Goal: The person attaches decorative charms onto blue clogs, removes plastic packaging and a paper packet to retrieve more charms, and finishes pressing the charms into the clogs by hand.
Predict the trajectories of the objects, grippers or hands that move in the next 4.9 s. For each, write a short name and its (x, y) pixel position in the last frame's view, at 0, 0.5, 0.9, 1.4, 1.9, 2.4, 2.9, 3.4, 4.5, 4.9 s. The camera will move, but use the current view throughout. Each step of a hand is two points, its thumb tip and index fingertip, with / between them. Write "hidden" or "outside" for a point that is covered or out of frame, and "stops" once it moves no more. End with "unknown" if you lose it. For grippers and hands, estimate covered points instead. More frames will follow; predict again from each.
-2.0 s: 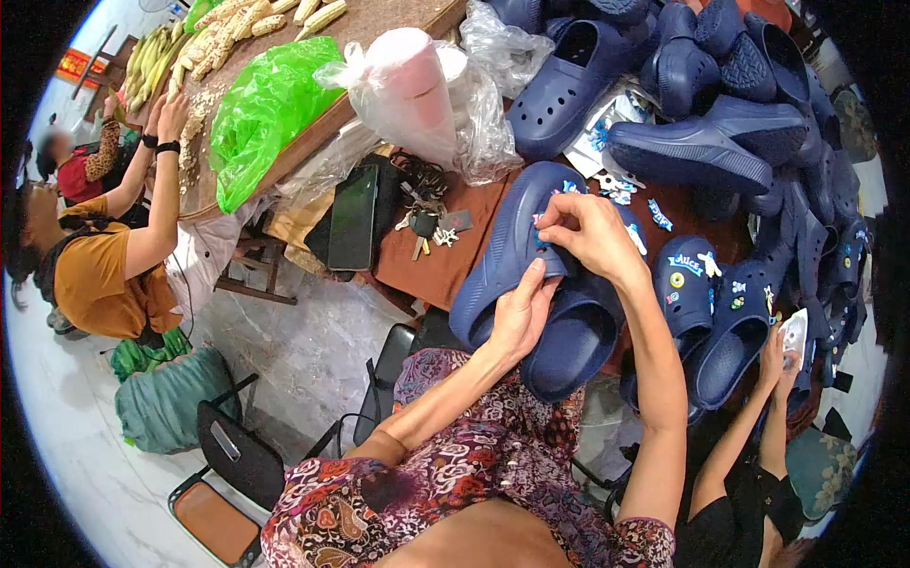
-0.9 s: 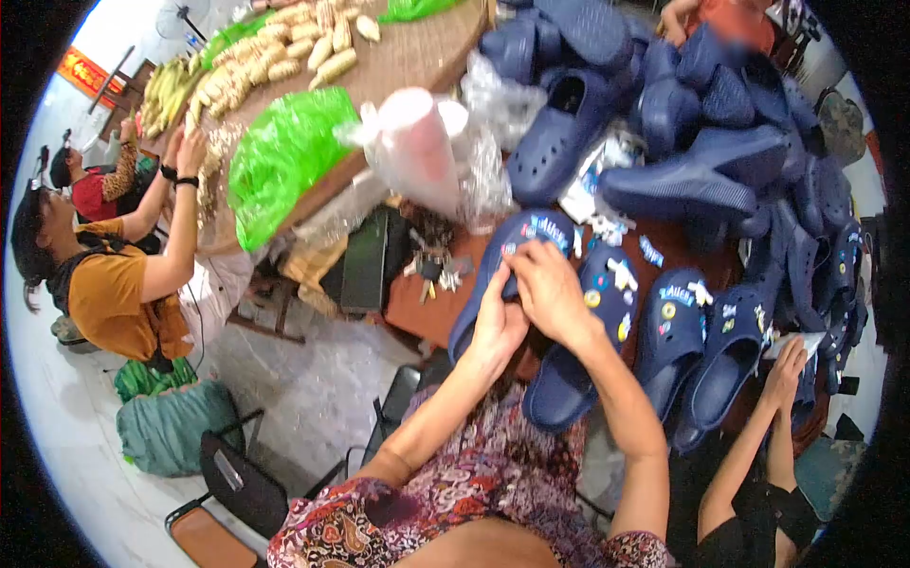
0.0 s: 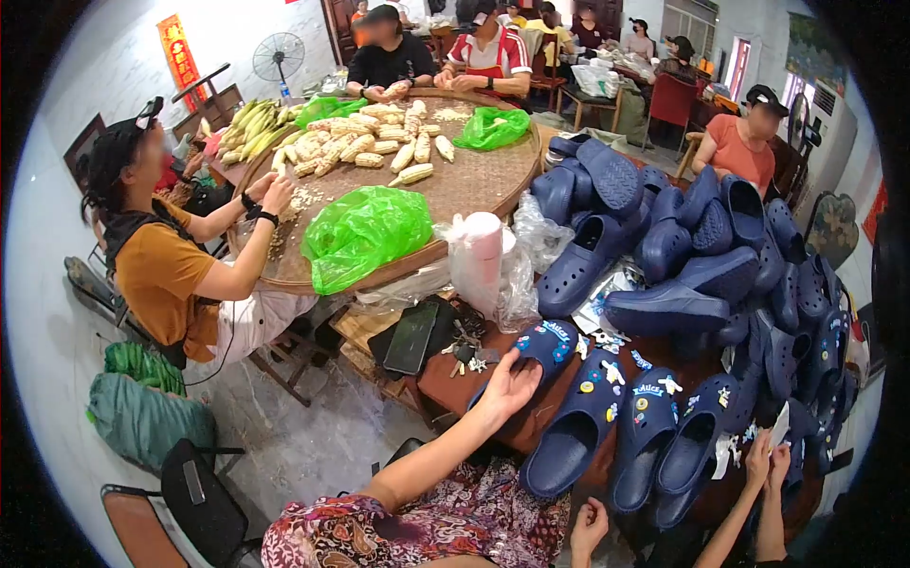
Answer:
crumpled white tissue: hidden hidden hidden hidden hidden (601, 546) (593, 486) (654, 547) (638, 532) (592, 559)
left hand: (510, 348)/(520, 355) (564, 542)/(586, 533) (533, 564)/(538, 561) (536, 533)/(549, 518) (539, 518)/(544, 516) (548, 526)/(561, 517) (577, 481)/(585, 478) (582, 553)/(617, 515) (610, 500)/(618, 512) (538, 549)/(562, 538)
right hand: (588, 508)/(591, 503) (569, 502)/(578, 494) (757, 438)/(749, 425) (581, 513)/(584, 506) (550, 555)/(549, 554) (608, 554)/(609, 555) (601, 499)/(602, 498) (682, 533)/(682, 521) (681, 549)/(675, 550) (604, 554)/(601, 547)

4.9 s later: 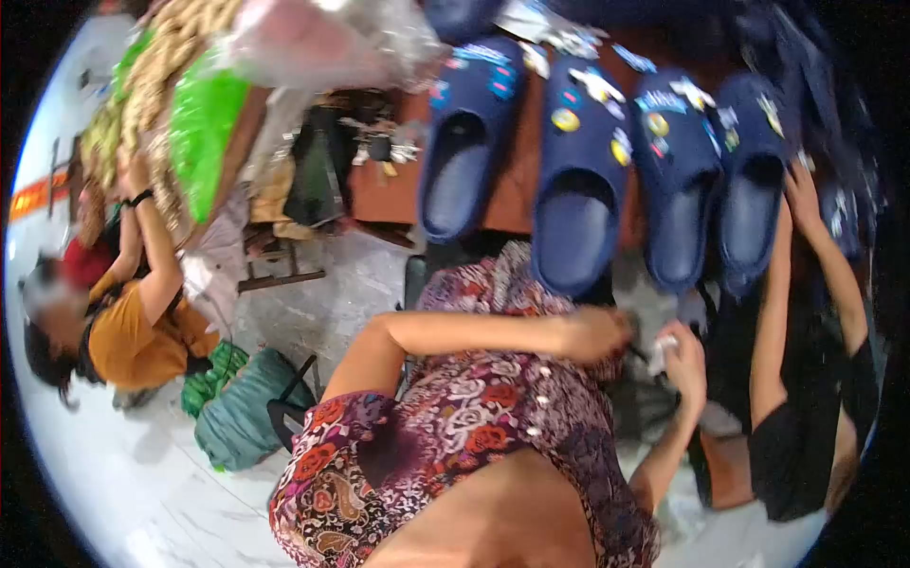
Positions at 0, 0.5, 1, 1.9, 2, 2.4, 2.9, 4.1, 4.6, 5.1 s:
navy clog with Alice banner and blue flowers: (466, 135) (466, 135) (466, 135) (465, 123) (465, 122) (470, 141) (474, 147) (474, 143) (438, 126) (439, 141)
navy clog with white dog and yellow charms: (583, 173) (583, 173) (583, 173) (583, 173) (583, 173) (559, 168) (561, 167) (559, 172) (524, 153) (521, 154)
small pink charm: hidden hidden hidden hidden hidden hidden (440, 122) (440, 120) (404, 105) (404, 106)
left hand: (595, 352)/(618, 329) (577, 406)/(595, 405) (580, 333)/(593, 320) (490, 179)/(465, 143) (492, 171)/(472, 135) (498, 193)/(496, 162) (522, 216)/(504, 174) (513, 196)/(502, 167) (472, 171)/(460, 146) (628, 238)/(633, 185)
right hand: (671, 346)/(666, 335) (613, 348)/(615, 343) (616, 336)/(614, 328) (637, 277)/(644, 250) (611, 234)/(641, 196) (588, 204)/(609, 165) (588, 215)/(606, 177) (584, 218)/(607, 185) (566, 207)/(576, 171) (760, 237)/(775, 225)

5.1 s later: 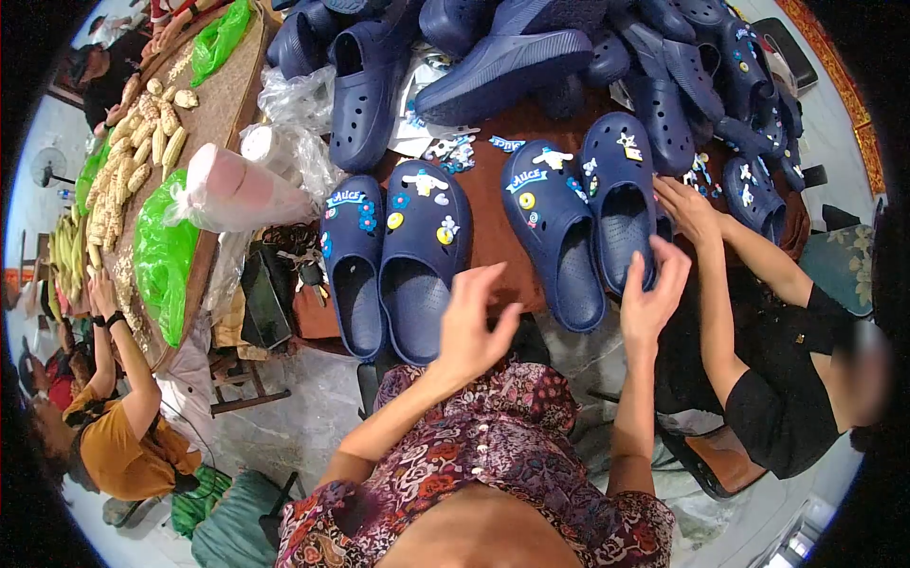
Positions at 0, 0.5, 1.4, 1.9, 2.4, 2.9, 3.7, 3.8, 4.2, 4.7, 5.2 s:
navy clog with Alice banner and blue flowers: (354, 263) (354, 263) (354, 263) (354, 263) (348, 257) (365, 258) (379, 260) (378, 261) (373, 257) stops
navy clog with white dog and yellow charms: (422, 258) (422, 258) (422, 258) (422, 258) (420, 258) (438, 257) (447, 253) (446, 255) (438, 257) stops
navy clog with star and small charms: (620, 202) (659, 200) (634, 214) (632, 205) stops
small pink charm: (326, 239) (326, 239) (326, 239) (326, 239) (321, 238) (340, 251) (351, 251) (350, 250) (344, 244) stops
left hand: (514, 305)/(501, 263) (544, 267)/(525, 217) (570, 274)/(549, 222) (569, 283)/(547, 227) (373, 299)/(350, 282) (405, 294)/(382, 265) (415, 297)/(399, 267) (412, 296)/(397, 265) (404, 294)/(385, 265) stops
right hand: (641, 257)/(652, 240) (674, 243)/(681, 231) (657, 246)/(669, 227) (687, 252)/(696, 237) (435, 296)/(444, 247) (470, 279)/(464, 238) (480, 280)/(479, 244) (478, 282)/(477, 244) (471, 287)/(474, 247) (496, 216)/(494, 206) (477, 160)/(466, 147)

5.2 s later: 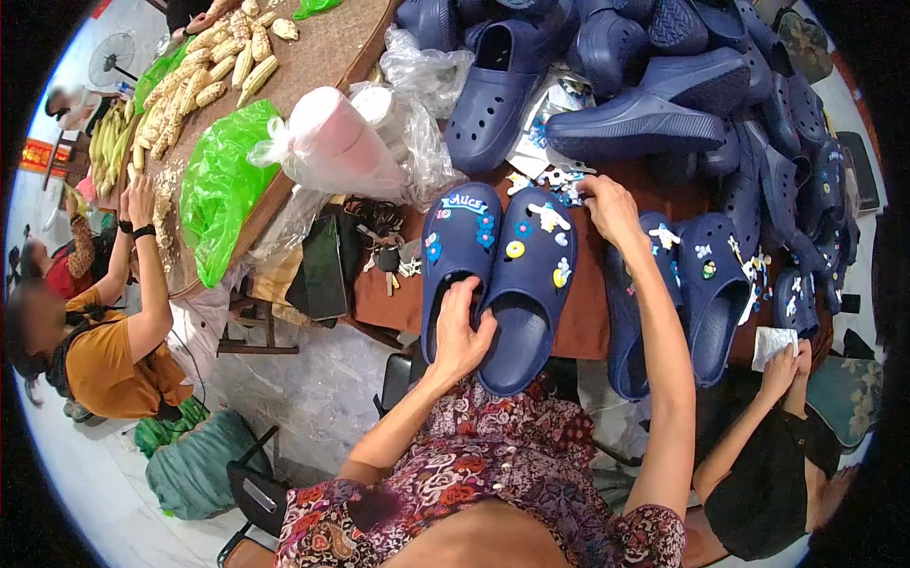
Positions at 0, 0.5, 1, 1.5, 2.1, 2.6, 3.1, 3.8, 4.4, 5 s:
small white and blue charm: hidden (576, 198) (600, 196) (562, 251) (553, 255) (537, 202) (539, 204) (554, 238) (564, 293) (559, 292)
left hand: (485, 312)/(475, 279) (487, 312)/(475, 279) (488, 318)/(474, 287) (514, 323)/(524, 305) (496, 284)/(520, 276) (497, 277)/(525, 267) (495, 277)/(525, 266) (504, 296)/(529, 284) (549, 307)/(555, 297) (547, 309)/(553, 302)
right hand: (589, 202)/(582, 186) (576, 209)/(581, 195) (595, 205)/(600, 194) (562, 263)/(559, 252) (554, 266)/(551, 257) (541, 210)/(539, 198) (534, 211)/(538, 201) (550, 247)/(550, 234) (561, 297)/(569, 289) (566, 297)/(565, 288)

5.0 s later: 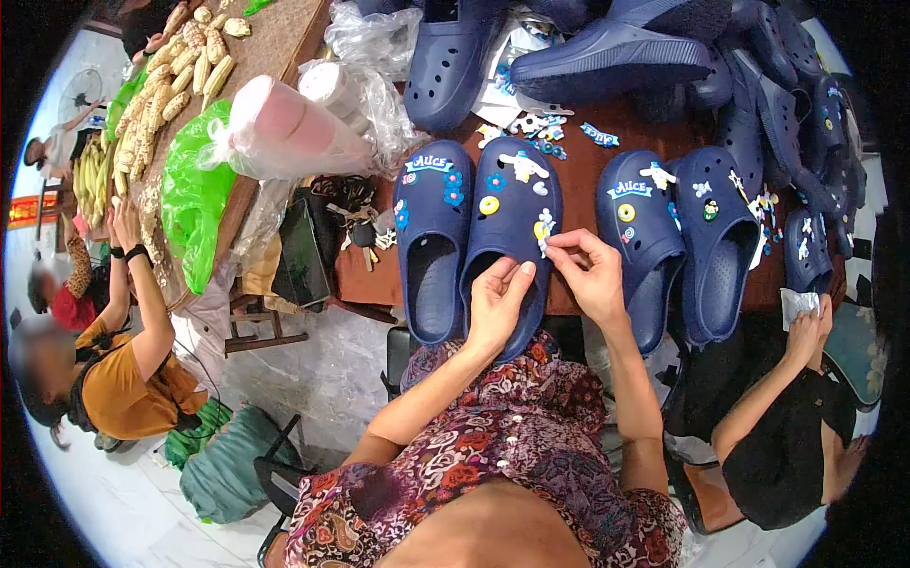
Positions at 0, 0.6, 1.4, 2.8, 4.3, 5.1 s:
navy clog with Alice banner and blue flowers: (434, 239) (434, 239) (434, 239) (434, 239) (429, 221) (423, 223)
navy clog with white dog and yellow charms: (510, 239) (509, 240) (509, 236) (508, 238) (499, 262) (499, 262)
tiny light blue charm: hidden hidden hidden hidden (556, 142) (397, 228)
left hand: (531, 267)/(538, 258) (532, 267)/(538, 259) (531, 267)/(536, 256) (529, 267)/(532, 248) (391, 247)/(404, 235) (407, 247)/(420, 236)
right hand: (552, 251)/(549, 242) (546, 248)/(548, 240) (551, 257)/(549, 246) (557, 255)/(552, 243) (561, 153)/(561, 143) (395, 220)/(399, 213)

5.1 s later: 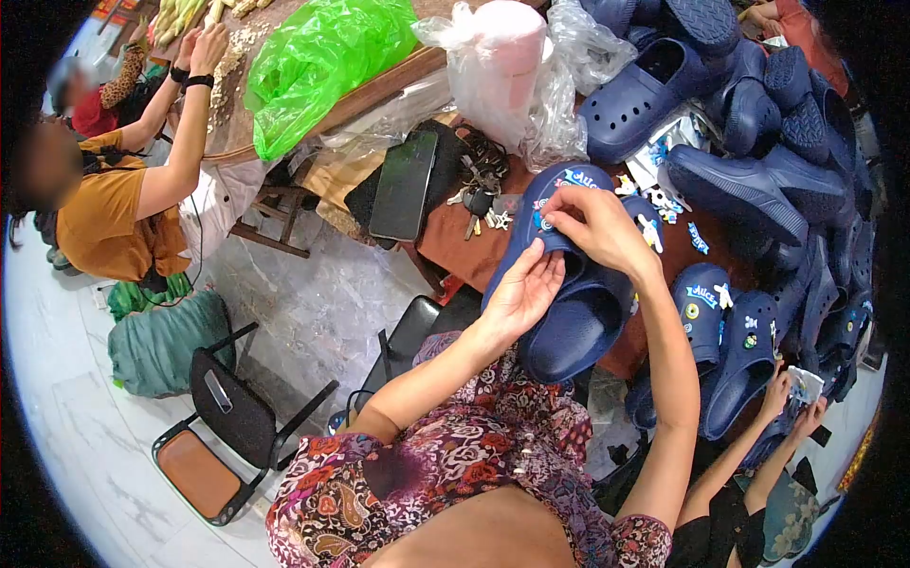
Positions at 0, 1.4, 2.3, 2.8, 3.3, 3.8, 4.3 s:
navy clog with Alice banner and blue flowers: (547, 227) (549, 229) (550, 229) (552, 222) (561, 233) (554, 236) (561, 248)
navy clog with white dog and yellow charms: (586, 305) (586, 305) (586, 305) (586, 305) (586, 305) (610, 294) (613, 297)
tiny light blue charm: (546, 223) (549, 228) (546, 227) (545, 221) (538, 223) (536, 220) (539, 244)
left hand: (534, 242)/(544, 238) (539, 228)/(544, 225) (527, 220)/(542, 219) (536, 220)/(552, 220) (520, 215)/(540, 223) (580, 292)/(562, 247) (570, 306)/(573, 282)
right hand: (552, 216)/(552, 212) (569, 237)/(561, 225) (571, 237)/(564, 221) (556, 259)/(557, 225) (613, 341)/(662, 318) (611, 335)/(644, 310) (606, 340)/(641, 317)

